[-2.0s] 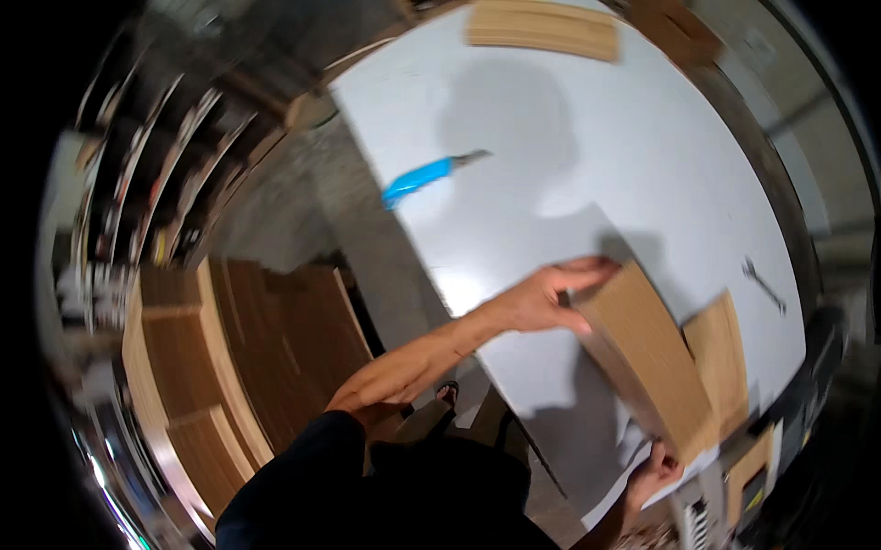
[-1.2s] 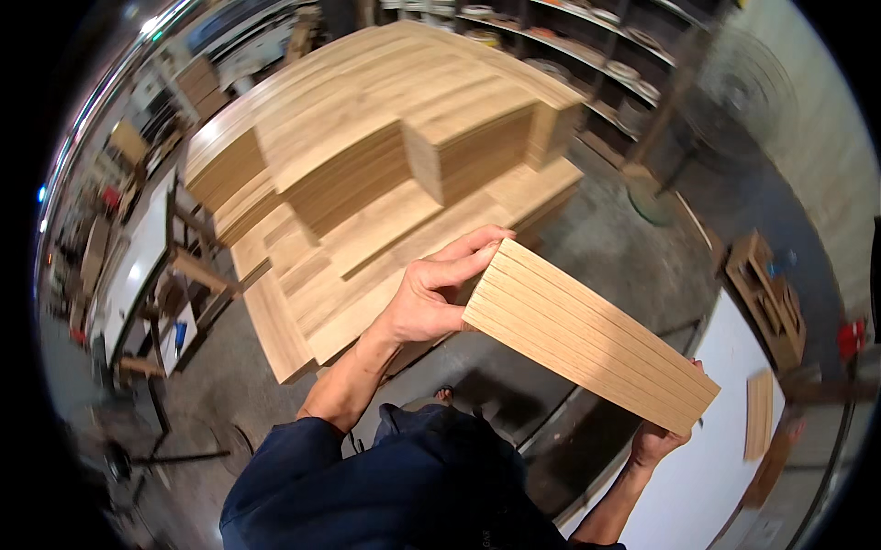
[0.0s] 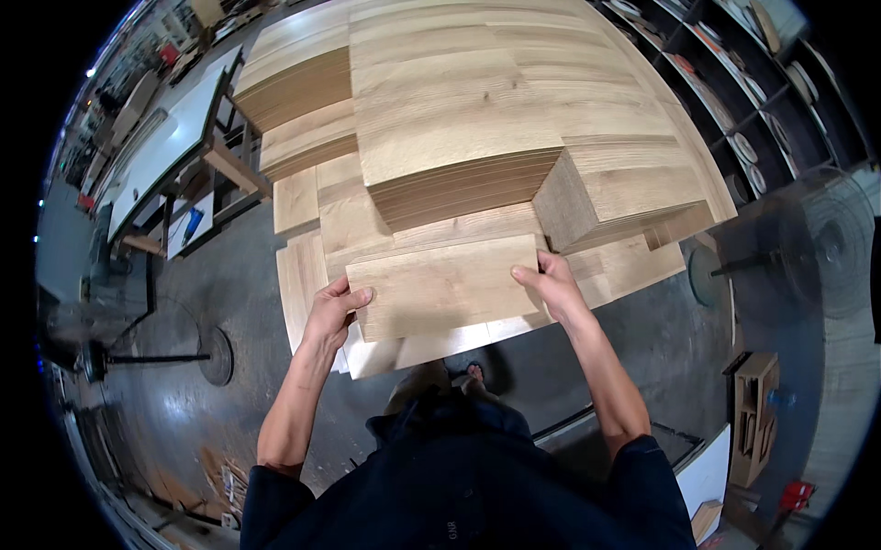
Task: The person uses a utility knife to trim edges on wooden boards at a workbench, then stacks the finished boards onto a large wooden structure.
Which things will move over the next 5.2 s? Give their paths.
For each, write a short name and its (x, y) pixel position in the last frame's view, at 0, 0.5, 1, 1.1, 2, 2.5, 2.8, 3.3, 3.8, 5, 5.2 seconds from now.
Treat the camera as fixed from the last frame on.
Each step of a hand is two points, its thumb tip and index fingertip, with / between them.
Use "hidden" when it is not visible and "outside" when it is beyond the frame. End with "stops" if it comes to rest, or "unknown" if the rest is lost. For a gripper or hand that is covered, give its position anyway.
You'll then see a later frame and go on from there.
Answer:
stack of light wooden boards: (443, 287) (446, 263) (461, 244) (461, 244) (461, 235) (465, 235) (462, 236) (465, 235) (476, 238) hidden hidden
left hand: (370, 295)/(368, 275) (373, 268)/(370, 269) (393, 251)/(391, 255) (393, 251)/(392, 255) (385, 250)/(390, 251) (348, 266)/(372, 266) (354, 261)/(393, 251) (415, 290)/(380, 251) (465, 309)/(469, 291) outside outside
right hand: (512, 272)/(510, 260) (521, 278)/(542, 274) (531, 242)/(541, 267) (530, 242)/(540, 267) (535, 267)/(536, 257) (547, 268)/(540, 262) (546, 254)/(526, 255) (528, 248)/(524, 259) (558, 335)/(547, 330) outside outside

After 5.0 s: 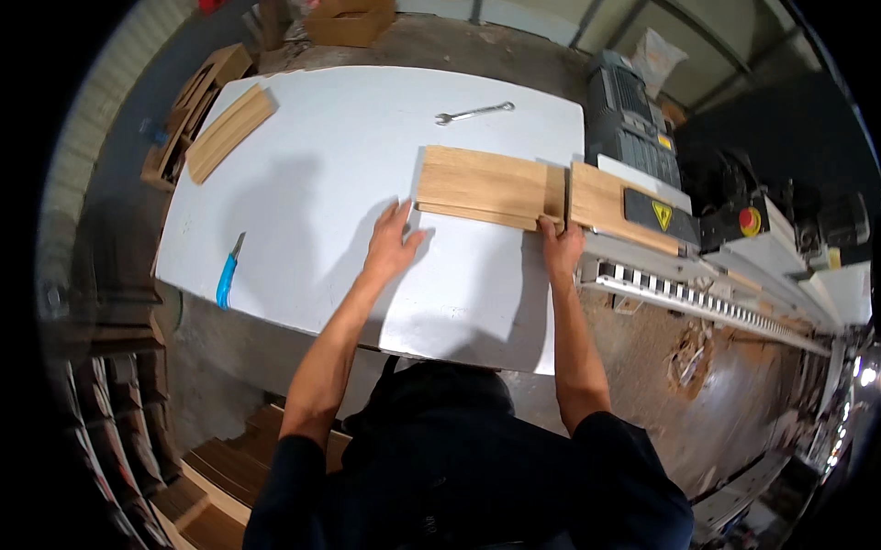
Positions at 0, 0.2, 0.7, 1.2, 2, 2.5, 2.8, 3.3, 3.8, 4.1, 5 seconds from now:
stack of light wooden boards: (490, 188) (498, 186) (465, 224) (457, 227) (456, 229) (434, 225) (434, 225) (462, 237) (446, 220) (452, 217) (446, 223)
light wooden board: (619, 210) (619, 210) (619, 210) (591, 208) (458, 217) (437, 216) (437, 216) hidden hidden hidden hidden
light wooden board: hidden hidden hidden (692, 256) (692, 256) (570, 220) (496, 231) (469, 222) (461, 216) (470, 218) (465, 223)
left hand: (420, 235)/(407, 204) (440, 213)/(426, 174) (407, 264)/(392, 222) (424, 257)/(416, 226) (386, 232)/(380, 210) (464, 254)/(462, 250) (433, 240)/(439, 233) (393, 216)/(389, 214) (386, 217)/(391, 214) (386, 210)/(391, 209) (380, 217)/(385, 214)
right hand: (543, 220)/(560, 216) (545, 220)/(559, 220) (517, 272)/(537, 246) (565, 217)/(557, 218) (550, 245)/(535, 257) (527, 241)/(515, 242) (518, 253)/(511, 255) (546, 255)/(544, 257) (517, 233)/(510, 241) (519, 237)/(518, 233) (516, 237)/(513, 233)

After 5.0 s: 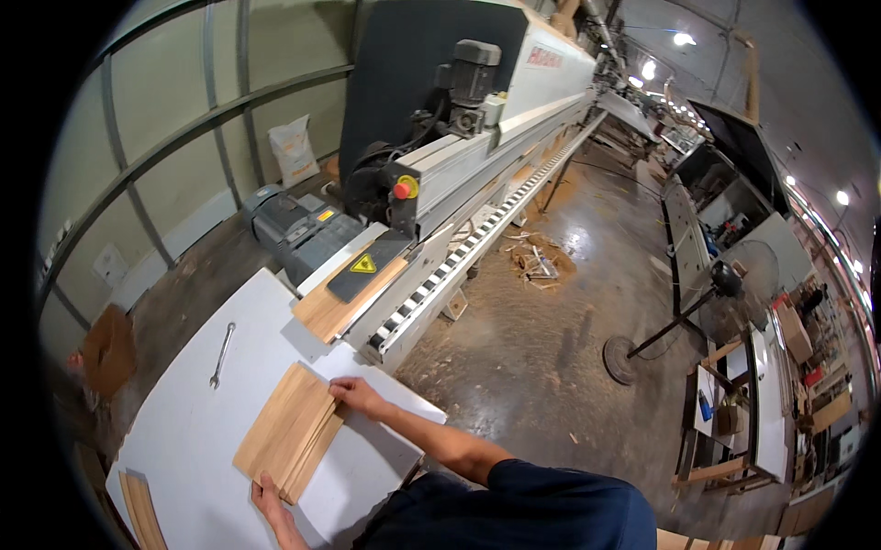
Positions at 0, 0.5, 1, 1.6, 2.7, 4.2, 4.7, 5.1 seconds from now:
stack of light wooden boards: (290, 433) (297, 426) (291, 436) (295, 429) (298, 441) (321, 504) outside outside
light wooden board: (285, 428) (279, 424) (270, 440) hidden hidden hidden hidden hidden
light wooden board: (344, 296) (356, 285) (329, 341) (293, 422) hidden hidden hidden hidden
left hand: (263, 475)/(263, 469) (271, 470)/(268, 465) (272, 465)/(271, 460) (273, 461)/(274, 461) (292, 489)/(247, 477) outside outside outside
right hand: (327, 389)/(326, 387) (353, 315)/(342, 334) (328, 381)/(326, 387) (324, 373)/(331, 357) (347, 420)/(330, 371) (346, 419)/(328, 408) outside outside

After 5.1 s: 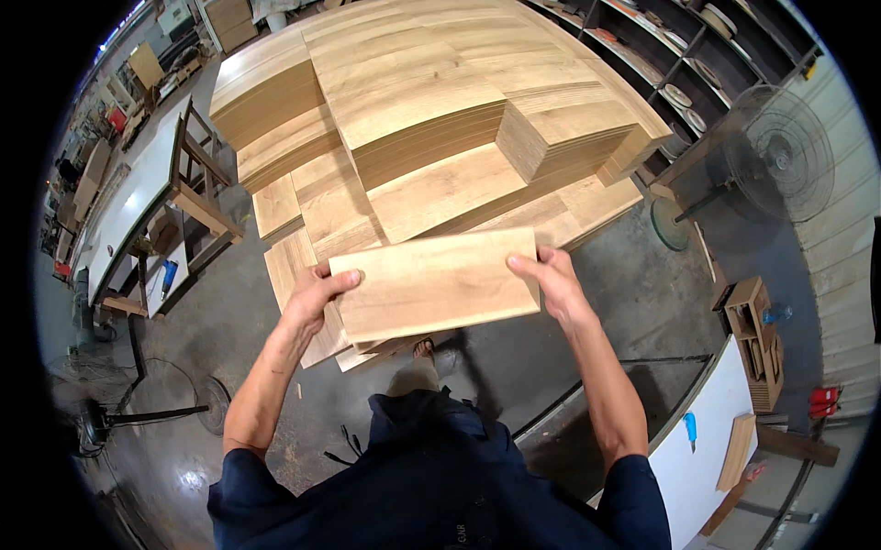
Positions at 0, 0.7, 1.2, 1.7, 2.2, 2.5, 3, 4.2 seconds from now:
stack of light wooden boards: (435, 286) (418, 236) (440, 196) (437, 191) (429, 192) (432, 199) (453, 188) (427, 176)
left hand: (359, 278)/(358, 268) (341, 228)/(345, 242) (367, 196)/(366, 208) (369, 183)/(371, 196) (350, 339)/(356, 349) (346, 319)/(359, 331) (355, 210)/(370, 206) (437, 423)/(445, 419)
right hand: (512, 262)/(510, 253) (520, 237)/(510, 240) (503, 192)/(503, 204) (499, 178)/(513, 202) (565, 184)/(555, 188) (564, 193)/(552, 191) (564, 184)/(540, 165) (461, 423)/(461, 422)

